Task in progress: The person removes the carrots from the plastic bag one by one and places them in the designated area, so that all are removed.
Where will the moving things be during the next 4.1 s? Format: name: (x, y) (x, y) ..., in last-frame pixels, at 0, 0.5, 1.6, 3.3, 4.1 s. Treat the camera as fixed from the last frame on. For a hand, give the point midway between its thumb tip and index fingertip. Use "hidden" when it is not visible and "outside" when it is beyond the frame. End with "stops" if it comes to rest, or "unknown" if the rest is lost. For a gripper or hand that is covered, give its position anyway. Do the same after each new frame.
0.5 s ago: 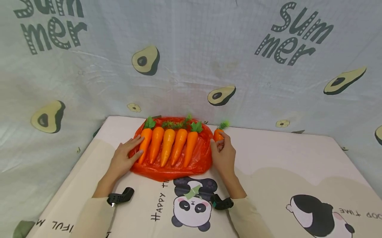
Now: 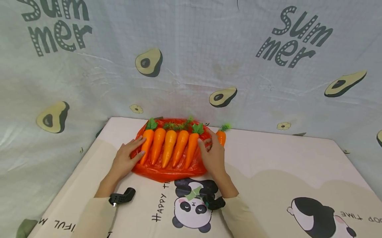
orange carrot with broad leaves: (192, 148) (192, 148) (192, 148) (195, 146) (204, 141)
right hand: (199, 135) (193, 140) (189, 147) (194, 145) (203, 139)

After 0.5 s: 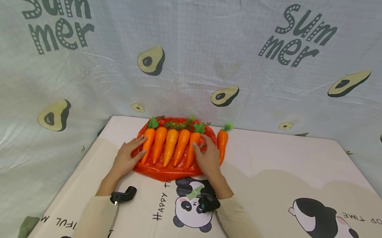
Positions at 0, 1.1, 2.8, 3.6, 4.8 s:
orange carrot with broad leaves: (193, 147) (193, 147) (196, 145) (205, 140) (232, 139)
right hand: (194, 139) (191, 146) (195, 144) (204, 138) (232, 137)

